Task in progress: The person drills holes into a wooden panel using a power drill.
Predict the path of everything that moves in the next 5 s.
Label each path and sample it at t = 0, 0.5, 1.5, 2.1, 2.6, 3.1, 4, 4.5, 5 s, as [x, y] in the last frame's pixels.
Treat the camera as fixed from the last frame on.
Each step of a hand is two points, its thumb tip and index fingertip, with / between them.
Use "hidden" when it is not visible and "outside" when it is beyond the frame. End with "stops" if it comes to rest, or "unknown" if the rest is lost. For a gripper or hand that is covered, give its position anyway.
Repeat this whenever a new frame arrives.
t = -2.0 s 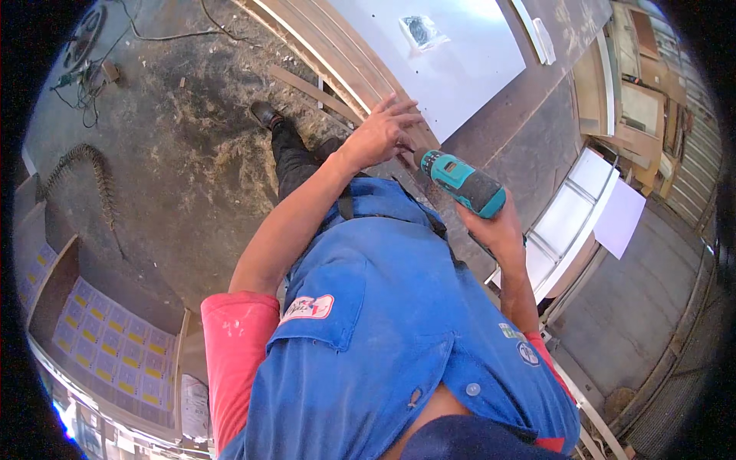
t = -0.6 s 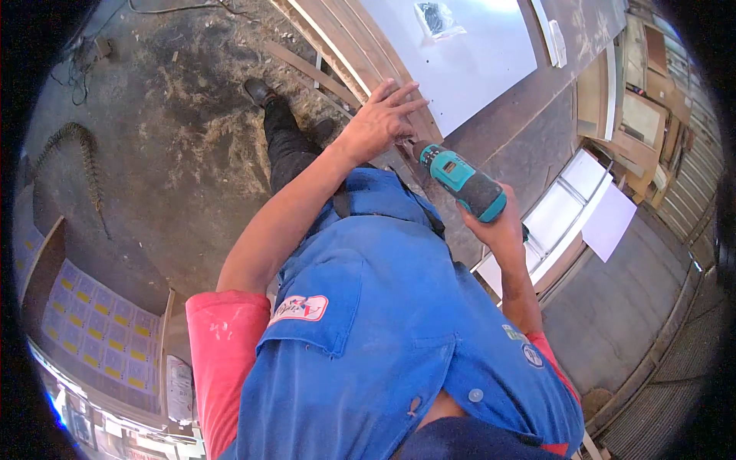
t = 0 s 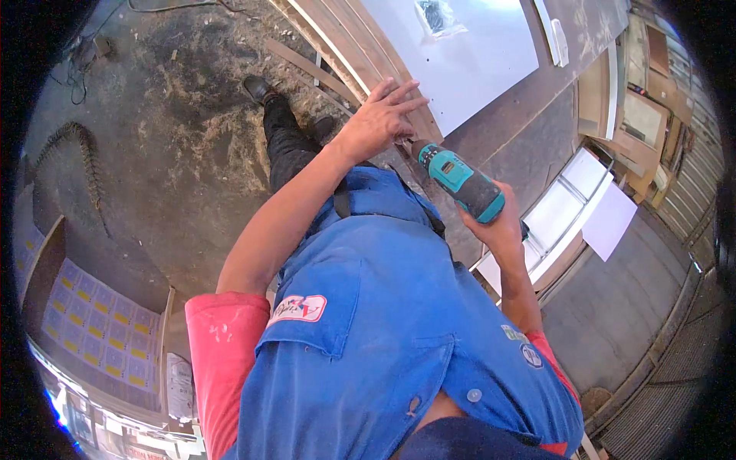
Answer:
teal cordless drill: [461, 183] [460, 184] [461, 187] [460, 187] [458, 192] [458, 193] [467, 210] [437, 203] [427, 188]
left hand: [402, 136]/[411, 137] [398, 137]/[412, 132] [399, 130]/[425, 110] [399, 128]/[353, 93] [403, 131]/[372, 102] [403, 133]/[372, 100] [397, 130]/[365, 99] [359, 137]/[346, 118] [390, 5]/outside
right hand: [459, 213]/[472, 174] [451, 201]/[461, 188] [448, 208]/[459, 194] [452, 216]/[467, 194] [453, 226]/[461, 184] [456, 218]/[468, 178] [462, 230]/[477, 218] [428, 218]/[438, 211] [423, 206]/[430, 190]

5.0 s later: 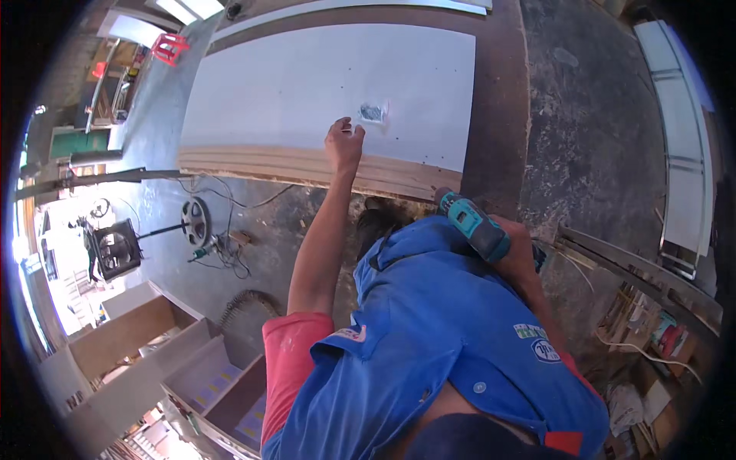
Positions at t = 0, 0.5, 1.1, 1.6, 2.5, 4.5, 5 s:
teal cordless drill: [473, 224] [413, 230] [332, 229] [318, 232] [318, 253] [350, 228] [343, 199]
small plastic bag of screws: [371, 114] [293, 115] [264, 116] [269, 114] [260, 117] stops
left hand: [360, 125]/[351, 119] [291, 113]/[289, 113] [277, 118]/[273, 111] [278, 114]/[280, 110] [311, 191]/[318, 192] [344, 188]/[355, 191] [328, 188]/[330, 174]
right hand: [477, 240]/[480, 223] [401, 250]/[411, 240] [322, 242]/[332, 237] [311, 252]/[322, 233] [310, 262]/[326, 247] [335, 243]/[354, 232] [330, 216]/[348, 211]

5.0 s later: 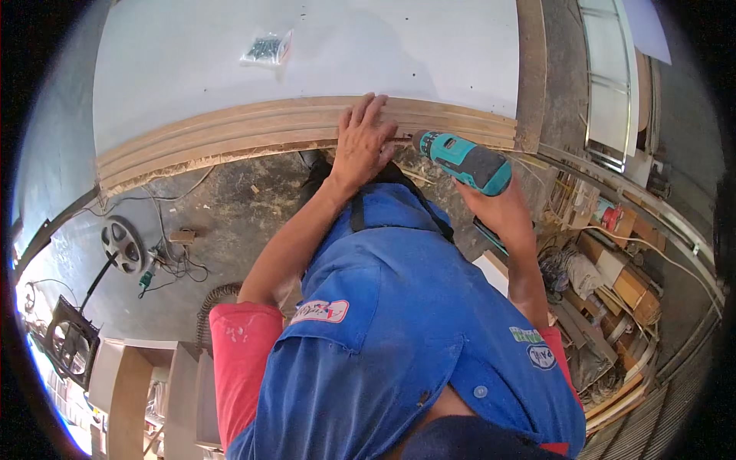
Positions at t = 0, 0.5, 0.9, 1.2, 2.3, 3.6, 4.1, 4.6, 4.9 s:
left hand: [390, 142]/[394, 125] [399, 140]/[402, 129] [400, 140]/[404, 128] [399, 140]/[404, 128] [397, 139]/[402, 130] [394, 137]/[387, 87] stops
right hand: [458, 182]/[468, 172] [461, 173]/[471, 159] [463, 176]/[472, 161] [461, 179]/[473, 167] [455, 178]/[465, 161] [461, 195]/[476, 171] [463, 200]/[472, 156] [463, 201]/[468, 160] [461, 189]/[471, 163]

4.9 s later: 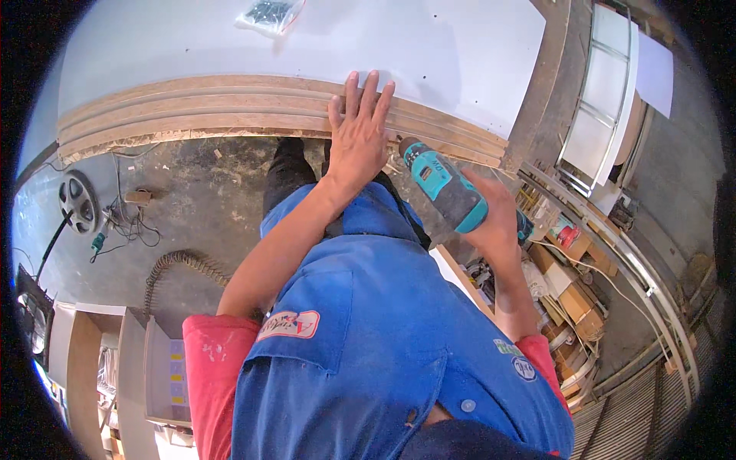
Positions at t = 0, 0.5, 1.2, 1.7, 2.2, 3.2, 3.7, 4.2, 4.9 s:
teal cordless drill: [444, 186] [463, 170] [429, 216] [417, 220] [355, 209] [349, 232] [374, 240] [412, 226] [477, 226]
small plastic bag of screws: [269, 14] [269, 14] [269, 14] [281, 1] [281, 13] stops
left hand: [380, 133]/[391, 83] [377, 127]/[388, 85] [330, 64]/[335, 51] [276, 7]/outside [282, 16]/[289, 10] [295, 42]/[307, 30] [366, 122]/[366, 124] [416, 119]/[412, 123] [473, 154]/[474, 165]
right hand: [446, 209]/[462, 185] [472, 197]/[483, 166] [418, 235]/[432, 224] [402, 235]/[417, 228] [343, 228]/[359, 216] [335, 250]/[362, 232] [357, 249]/[389, 224] [397, 234]/[424, 212] [463, 223]/[469, 220]

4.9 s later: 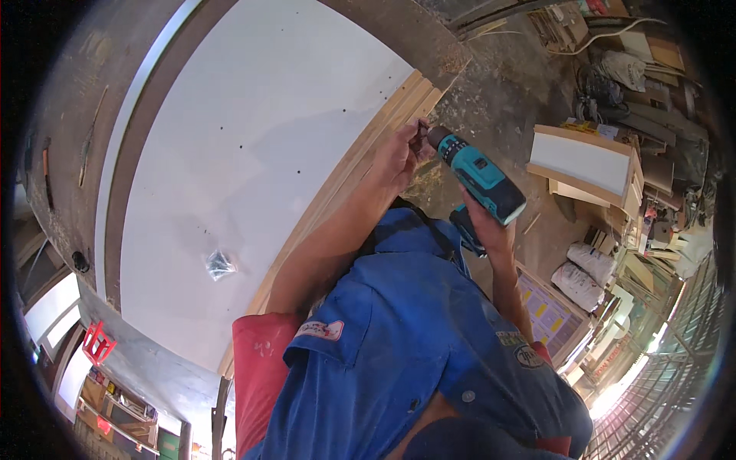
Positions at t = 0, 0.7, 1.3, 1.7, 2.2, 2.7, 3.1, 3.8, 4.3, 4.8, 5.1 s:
teal cordless drill: [480, 176] [485, 133] [489, 112] [487, 88] [486, 88] [486, 90] [484, 90] [480, 92] [485, 88] stops
left hand: [413, 120]/[425, 124] [421, 104]/[432, 104] [413, 109]/[415, 107] [419, 108]/[414, 92] [416, 105]/[416, 101] stops
right hand: [464, 192]/[468, 179] [473, 152]/[478, 136] [480, 132]/[485, 115] [478, 112]/[481, 99] [479, 111]/[479, 98] [478, 113]/[478, 98] [477, 112]/[477, 96] [470, 114]/[472, 96] [473, 112]/[477, 97] [477, 111]/[481, 98] [480, 115]/[481, 99]

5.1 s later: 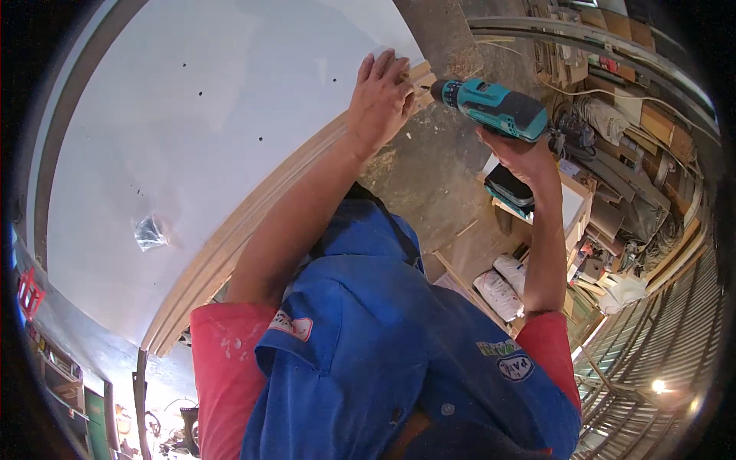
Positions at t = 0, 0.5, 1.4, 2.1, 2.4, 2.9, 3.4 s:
teal cordless drill: [495, 108] [491, 110] [491, 106] [503, 157] [406, 225] [324, 275] [317, 290]
small plastic bag of screws: [149, 233] [149, 233] [149, 233] [149, 233] [149, 233] [129, 238] [138, 222]
left hand: [411, 94]/[408, 90] [410, 95]/[410, 91] [412, 96]/[410, 91] [376, 127]/[380, 110] [163, 211]/[151, 202] [129, 229]/[120, 223] [143, 209]/[140, 201]
right hand: [478, 131]/[484, 114] [479, 132]/[483, 109] [480, 128]/[486, 108] [480, 176]/[483, 169] [386, 246]/[392, 233] [311, 294]/[332, 270] [305, 306]/[318, 289]

